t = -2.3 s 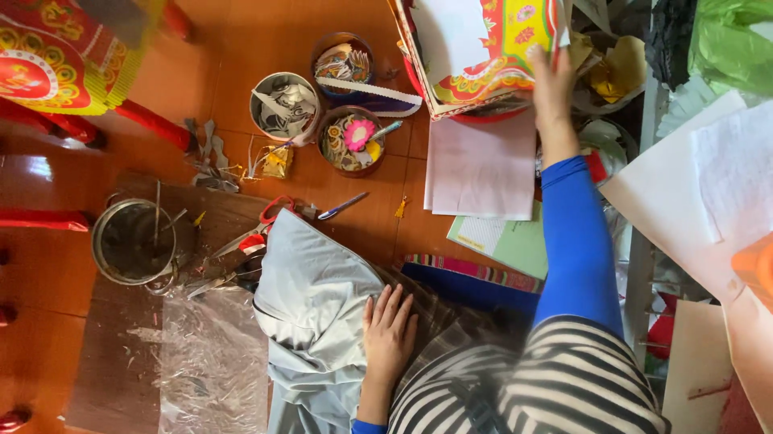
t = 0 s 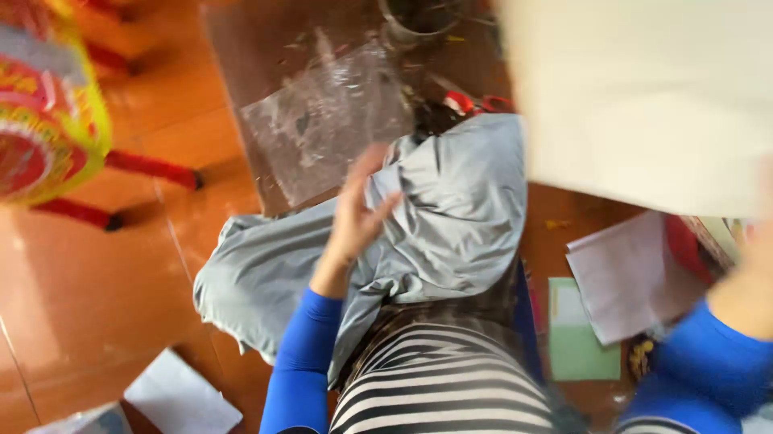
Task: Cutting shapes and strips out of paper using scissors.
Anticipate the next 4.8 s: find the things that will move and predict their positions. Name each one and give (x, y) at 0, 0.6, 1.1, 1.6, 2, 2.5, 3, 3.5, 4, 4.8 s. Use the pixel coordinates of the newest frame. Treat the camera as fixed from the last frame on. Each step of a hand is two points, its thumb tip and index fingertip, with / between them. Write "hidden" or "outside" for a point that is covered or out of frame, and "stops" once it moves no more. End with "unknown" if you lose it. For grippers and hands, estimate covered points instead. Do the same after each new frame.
large white paper sheet with zigzag edge: hidden (291, 123) (291, 125) (313, 133) (315, 138) (335, 140) (338, 139) (337, 141) stops
black-handled pinking shears: (429, 115) (429, 115) (425, 106) (411, 104) (355, 224) (345, 218) (346, 214) (341, 211) (342, 204) (327, 190)
left hand: (407, 202)/(391, 165) (270, 175)/(272, 167) (287, 166)/(289, 160) (309, 169)/(310, 164) (321, 189)/(312, 178) (331, 193)/(323, 177) (333, 193)/(324, 177) (334, 194)/(324, 178) (326, 187)/(306, 171) (323, 189)/(289, 170)

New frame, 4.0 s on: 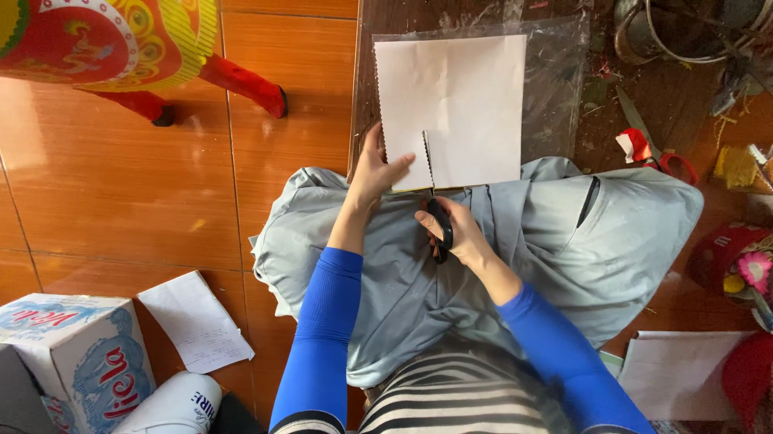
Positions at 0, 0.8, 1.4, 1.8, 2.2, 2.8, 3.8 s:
large white paper sheet with zigzag edge: (451, 112) (447, 113) (452, 113) (448, 114) (454, 117) (454, 115) (429, 102)
black-handled pinking shears: (436, 205) (425, 179) (428, 150) (424, 148) (427, 130) (428, 121) (587, 108)
left hand: (413, 160)/(391, 123) (405, 157)/(371, 112) (407, 161)/(376, 109) (407, 160)/(377, 106) (404, 164)/(382, 107) (406, 166)/(383, 108) (403, 148)/(396, 112)
right hand: (417, 214)/(420, 214) (414, 185)/(415, 195) (416, 154)/(414, 164) (409, 155)/(419, 167) (409, 137)/(414, 140) (408, 125)/(416, 123) (479, 126)/(486, 122)

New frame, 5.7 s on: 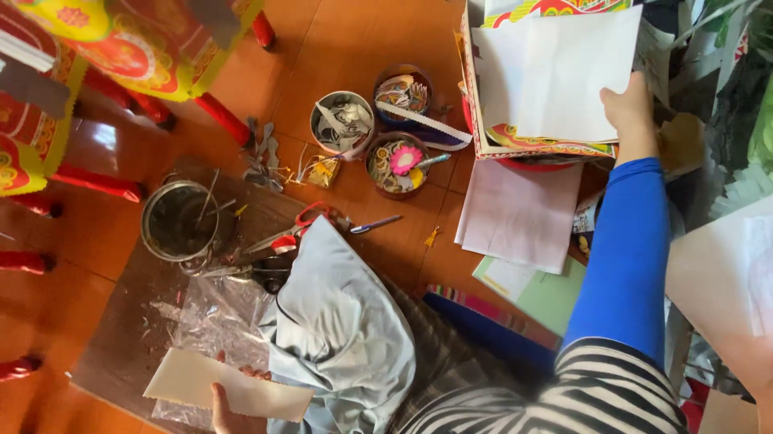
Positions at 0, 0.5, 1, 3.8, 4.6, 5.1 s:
large white paper sheet with zigzag edge: (556, 76) (608, 49) (538, 81) stops
wide zigzag-edged paper strip: hidden hidden (229, 396) hidden outside (277, 393)
stack of colorful printed papers: (550, 139) (585, 108) (550, 140) (652, 84) (597, 53) hidden
right hand: (605, 87)/(620, 73) (631, 48)/(646, 23) (625, 73)/(659, 47) (702, 28)/(692, 46) unknown

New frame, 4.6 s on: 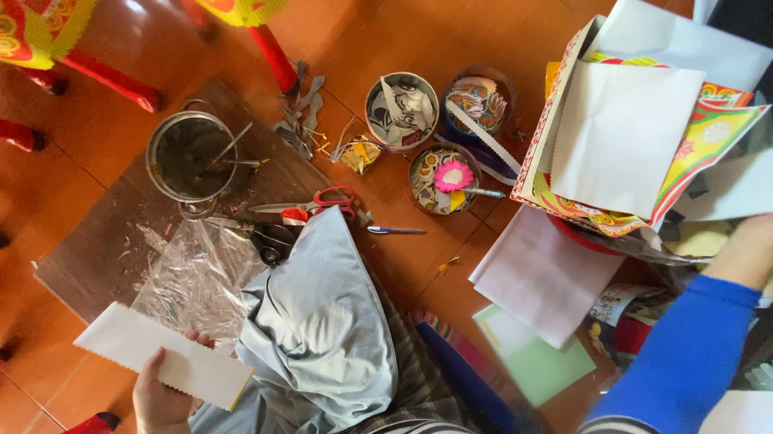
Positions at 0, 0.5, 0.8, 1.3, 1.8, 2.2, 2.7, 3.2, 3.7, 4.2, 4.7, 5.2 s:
red-handled scissors: (314, 206) (314, 206) (314, 206) (314, 206) (314, 206) (314, 206) (314, 206) (324, 203) (360, 189) (342, 164) (319, 412) (293, 423)
wide zigzag-edged paper strip: (164, 356) (288, 349) (426, 202) hidden hidden hidden hidden hidden hidden hidden hidden hidden
white rectangular paper: hidden (460, 389) (502, 331) (486, 327) (229, 417) (208, 392) (221, 405) (216, 384) (194, 409) (182, 429) stops
left hand: (158, 350)/(192, 334) (273, 347)/(306, 314) (340, 402)/(324, 350) (410, 432)/(385, 385) (213, 429)/(202, 408) (200, 432)/(204, 401) (228, 414)/(210, 407) (244, 395)/(233, 386) (218, 419)/(209, 412) outside/(196, 424) stops

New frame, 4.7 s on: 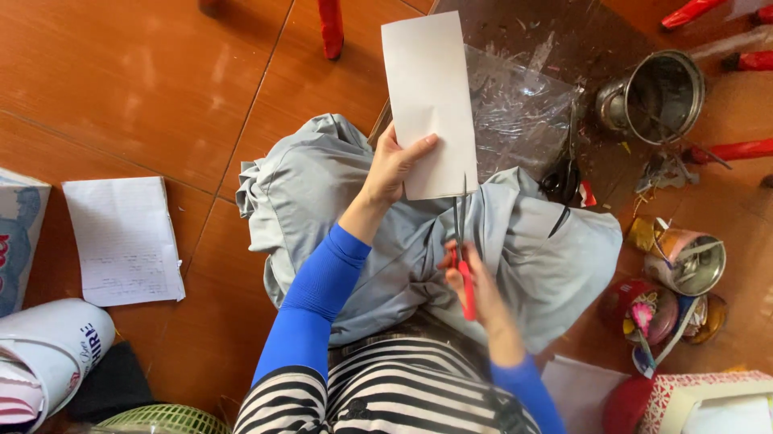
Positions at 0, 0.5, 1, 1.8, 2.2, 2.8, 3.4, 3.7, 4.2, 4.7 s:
red-handled scissors: (463, 256) (453, 236) (448, 236) (442, 229) (447, 216) (452, 185) (451, 171) (493, 145) (473, 152) (473, 152)
white rectangular paper: (430, 106) (432, 110) (431, 113) (430, 141) (445, 159) (449, 167) (430, 162) (420, 154) (629, 239) hidden
narrow white paper strip: hidden hidden hidden hidden hidden hidden (447, 150) (447, 150) (447, 150) (418, 141)
left hand: (434, 136)/(427, 116) (437, 144)/(432, 123) (436, 147)/(433, 129) (440, 139)/(425, 107) (452, 158)/(439, 119) (455, 168)/(444, 126) (443, 158)/(432, 126) (425, 151)/(416, 126) (427, 181)/(426, 166) (423, 174)/(406, 138)
right hand: (448, 272)/(447, 247) (434, 252)/(441, 231) (438, 246)/(439, 240) (441, 234)/(433, 226) (446, 220)/(437, 222) (455, 189)/(446, 184) (457, 174)/(450, 176) (500, 170)/(511, 163) (616, 263)/(622, 261) (633, 283)/(645, 280)

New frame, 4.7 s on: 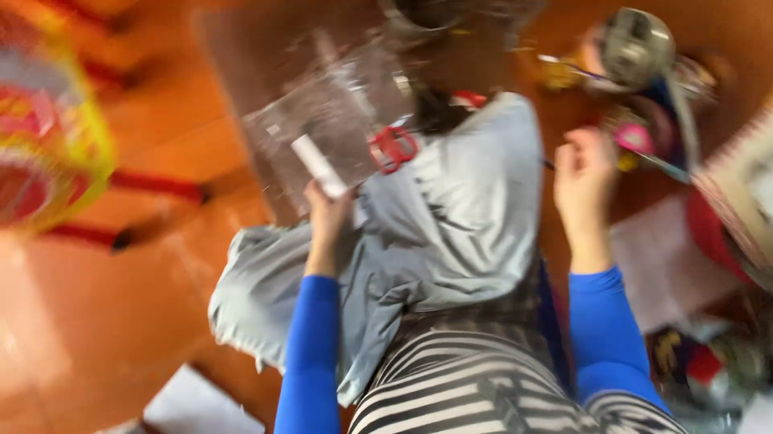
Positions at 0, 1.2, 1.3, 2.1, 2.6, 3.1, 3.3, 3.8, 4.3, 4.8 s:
red-handled scissors: (384, 139) (403, 212) (403, 218) (483, 259) (470, 204) (438, 131) (365, 214) (396, 192) (373, 199) (379, 200)
narrow white paper strip: (324, 171) (312, 171) (326, 180) (449, 230) (421, 229) (362, 174) (340, 182) (290, 153) (299, 152) (302, 152)
left hand: (349, 190)/(314, 177) (304, 188)/(318, 186) (314, 198)/(329, 199) (436, 232)/(444, 245) (418, 225)/(433, 240) (328, 190)/(338, 192) (341, 182)/(351, 195) (298, 165)/(309, 166) (307, 167)/(318, 168) (313, 168)/(324, 168)
right hand: (565, 148)/(573, 136) (383, 237)/(379, 230) (391, 221)/(382, 231) (472, 282)/(476, 271) (439, 242)/(449, 206) (391, 164)/(405, 137) (350, 216)/(336, 202) (372, 214)/(368, 207) (339, 223)/(343, 209) (352, 222)/(350, 213)

